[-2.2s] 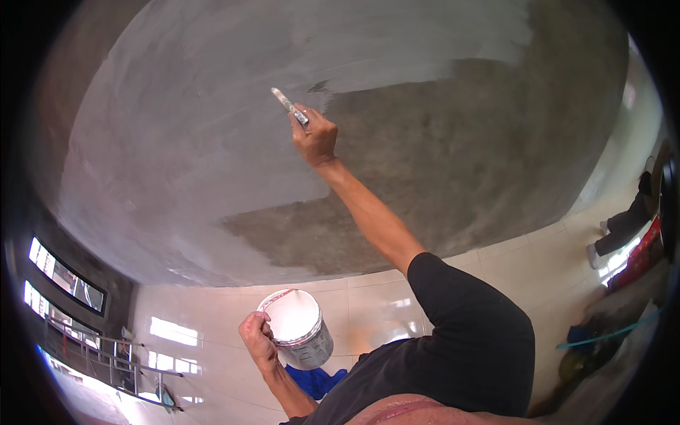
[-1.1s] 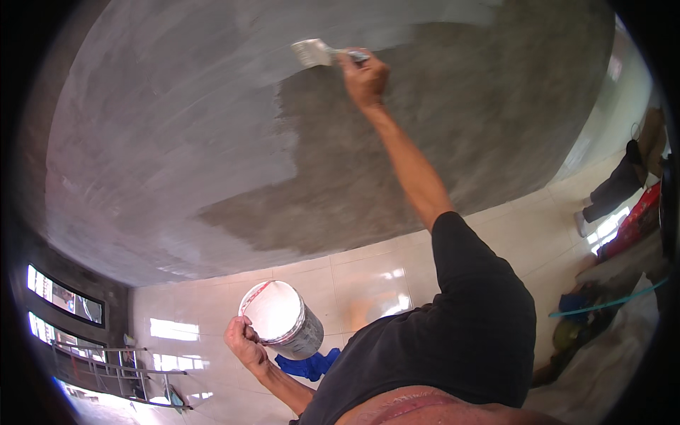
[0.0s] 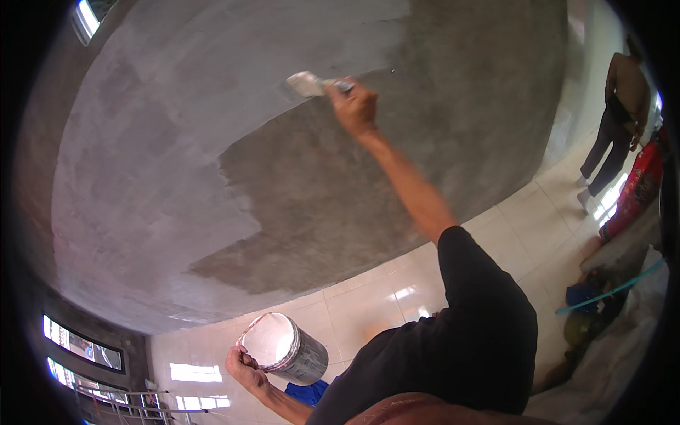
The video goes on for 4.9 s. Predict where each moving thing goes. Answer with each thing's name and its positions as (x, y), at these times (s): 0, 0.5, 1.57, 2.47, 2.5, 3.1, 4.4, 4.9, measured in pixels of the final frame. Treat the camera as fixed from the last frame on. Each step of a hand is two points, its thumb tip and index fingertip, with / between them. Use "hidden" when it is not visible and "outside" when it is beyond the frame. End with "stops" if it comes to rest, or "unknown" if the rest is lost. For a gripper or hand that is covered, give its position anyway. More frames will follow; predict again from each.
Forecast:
flat paintbrush: (318, 85) (450, 61) (447, 68) (252, 150) (261, 146) hidden (288, 147) (450, 101)
small paint bucket: (283, 347) (281, 351) (267, 357) (265, 354) (265, 355) (268, 357) (263, 366) (266, 362)
left hand: (233, 349)/(244, 354) (231, 351)/(240, 356) (220, 354)/(230, 359) (225, 351)/(233, 359) (224, 352)/(233, 359) (207, 357)/(218, 363) (216, 358)/(226, 365) (217, 359)/(226, 366)
right hand: (329, 89)/(336, 86) (452, 62)/(458, 66) (446, 68)/(452, 73) (268, 148)/(271, 146) (277, 143)/(280, 142) (416, 105)/(416, 110) (296, 152)/(303, 149) (449, 104)/(456, 104)

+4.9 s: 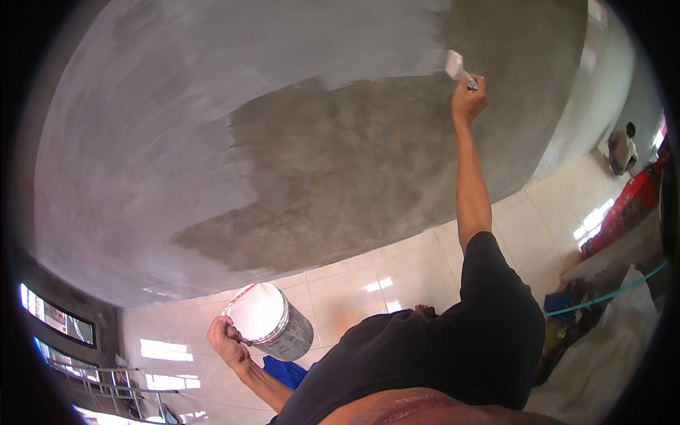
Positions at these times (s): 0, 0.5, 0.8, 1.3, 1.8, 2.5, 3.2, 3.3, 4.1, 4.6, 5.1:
flat paintbrush: (460, 70) (313, 93) (322, 90) (458, 70) (317, 92) (340, 87) (248, 124) (263, 113) (420, 79) (289, 274) (281, 319)
left hand: (218, 318)/(228, 325) (221, 320)/(230, 327) (218, 322)/(227, 328) (218, 325)/(227, 331) (227, 325)/(237, 330) (227, 327)/(236, 332) (223, 324)/(231, 329) (223, 322)/(231, 329) (227, 319)/(236, 328) (233, 320)/(245, 328) (240, 313)/(251, 323)
right hand: (459, 73)/(465, 73) (308, 110)/(312, 100) (332, 94)/(333, 87) (461, 74)/(465, 72) (311, 109)/(316, 98) (355, 89)/(357, 85) (257, 130)/(258, 122) (269, 122)/(270, 115) (451, 85)/(449, 81) (314, 253)/(305, 242) (296, 313)/(283, 311)

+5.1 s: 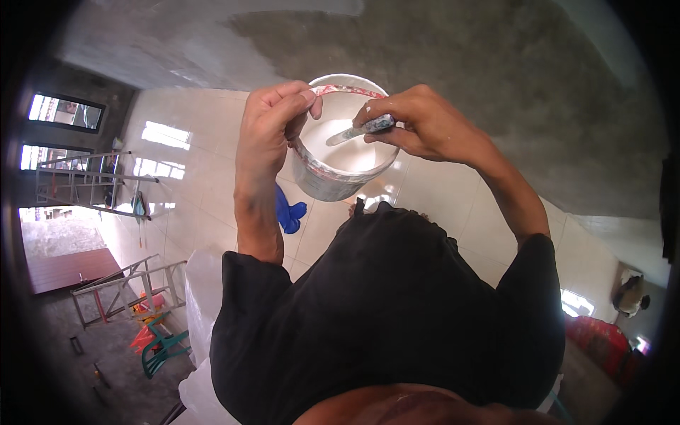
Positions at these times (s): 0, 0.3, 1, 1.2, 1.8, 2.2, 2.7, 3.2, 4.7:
flat paintbrush: (356, 132) (350, 143) (354, 128) (356, 123) (359, 131) (375, 122) (368, 136) (385, 107) (383, 121)
small paint bucket: (342, 140) (340, 143) (342, 144) (340, 146) (342, 143) (351, 148) (349, 157) (350, 155) (349, 149)
left hand: (308, 91)/(314, 115) (316, 99)/(324, 120) (318, 101)/(327, 123) (318, 102)/(327, 123) (316, 97)/(325, 118) (323, 107)/(329, 129) (325, 109)/(330, 127) (328, 108)/(337, 128) (320, 109)/(331, 127)
right hand: (382, 137)/(367, 123) (373, 150)/(358, 139) (368, 143)/(362, 125) (367, 139)/(363, 120) (379, 120)/(380, 112) (386, 137)/(387, 121) (390, 126)/(388, 122) (391, 122)/(393, 106) (394, 131)/(396, 119)

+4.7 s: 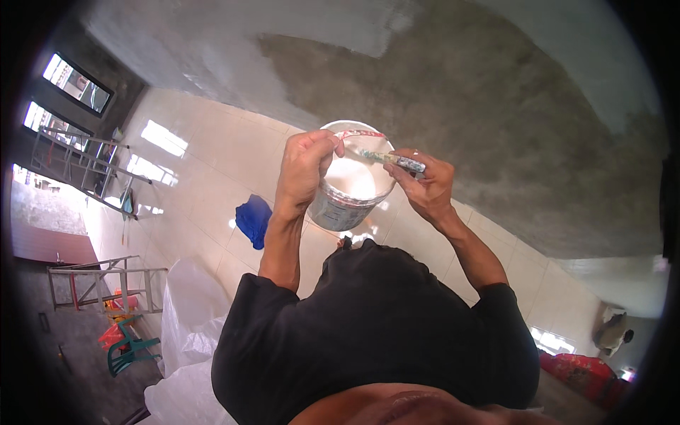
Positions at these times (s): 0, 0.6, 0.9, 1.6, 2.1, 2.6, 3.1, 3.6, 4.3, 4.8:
flat paintbrush: (382, 158) (382, 143) (374, 148) (370, 152) (363, 157) (368, 152) (362, 155) (369, 146) (368, 145) (357, 157)
left hand: (332, 139)/(339, 157) (334, 132)/(337, 147) (330, 129)/(335, 145) (329, 129)/(331, 147) (335, 129)/(338, 147) (331, 133)/(335, 149) (331, 133)/(335, 148) (333, 133)/(337, 149) (333, 131)/(336, 147) (326, 130)/(329, 147)
right hand: (390, 168)/(393, 158) (386, 153)/(390, 143) (380, 156)/(381, 151) (372, 159)/(376, 148) (381, 149)/(381, 149) (370, 161)/(374, 148) (378, 149)/(379, 148) (371, 156)/(376, 147) (374, 154)/(378, 145) (369, 150)/(369, 148)

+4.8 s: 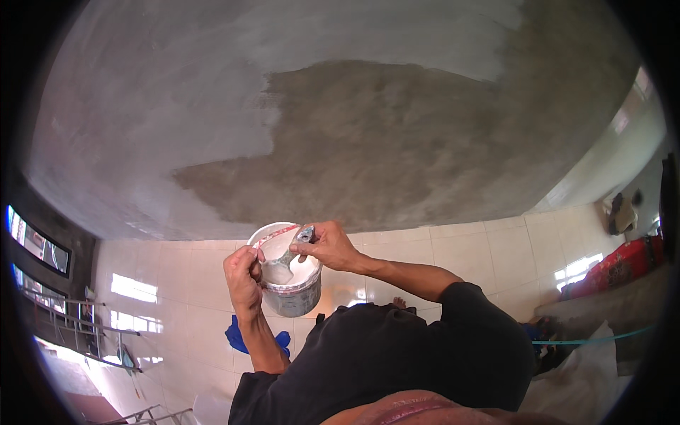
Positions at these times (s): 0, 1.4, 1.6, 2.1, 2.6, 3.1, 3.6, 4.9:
flat paintbrush: (287, 257) (297, 247) (295, 247) (294, 244) (294, 245) (293, 247) (291, 247) (298, 252)
right hand: (293, 247)/(293, 244) (302, 252)/(300, 243) (305, 247)/(305, 240) (302, 246)/(302, 238) (303, 242)/(305, 236) (303, 240)/(302, 236) (301, 254)/(300, 241) (313, 234)/(311, 233)

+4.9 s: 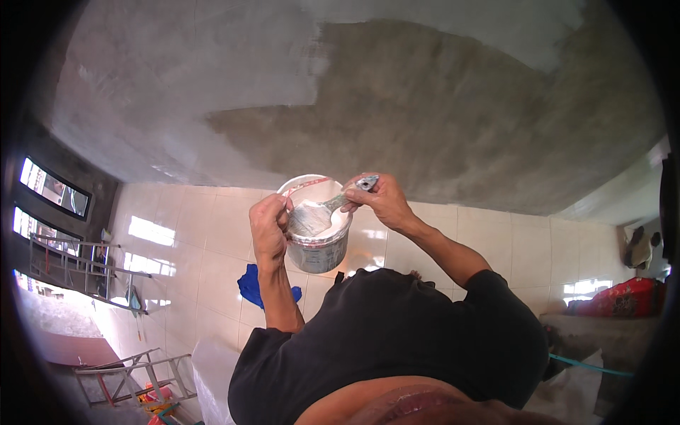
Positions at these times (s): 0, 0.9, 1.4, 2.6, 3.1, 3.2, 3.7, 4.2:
flat paintbrush: (329, 207) (384, 31) (531, 83) (517, 69) (488, 49) (460, 43) (544, 83) (515, 67)
left hand: (279, 197)/(289, 208) (272, 206)/(280, 215) (272, 202)/(281, 212) (253, 210)/(265, 219) (256, 200)/(267, 211) (257, 201)/(268, 213) (249, 206)/(261, 213) (249, 202)/(262, 210)
right hand: (348, 191)/(345, 190) (400, 37)/(403, 35) (534, 91)/(537, 92) (525, 79)/(527, 80) (474, 55)/(483, 55) (454, 56)/(461, 52) (550, 93)/(553, 93) (504, 74)/(511, 73)

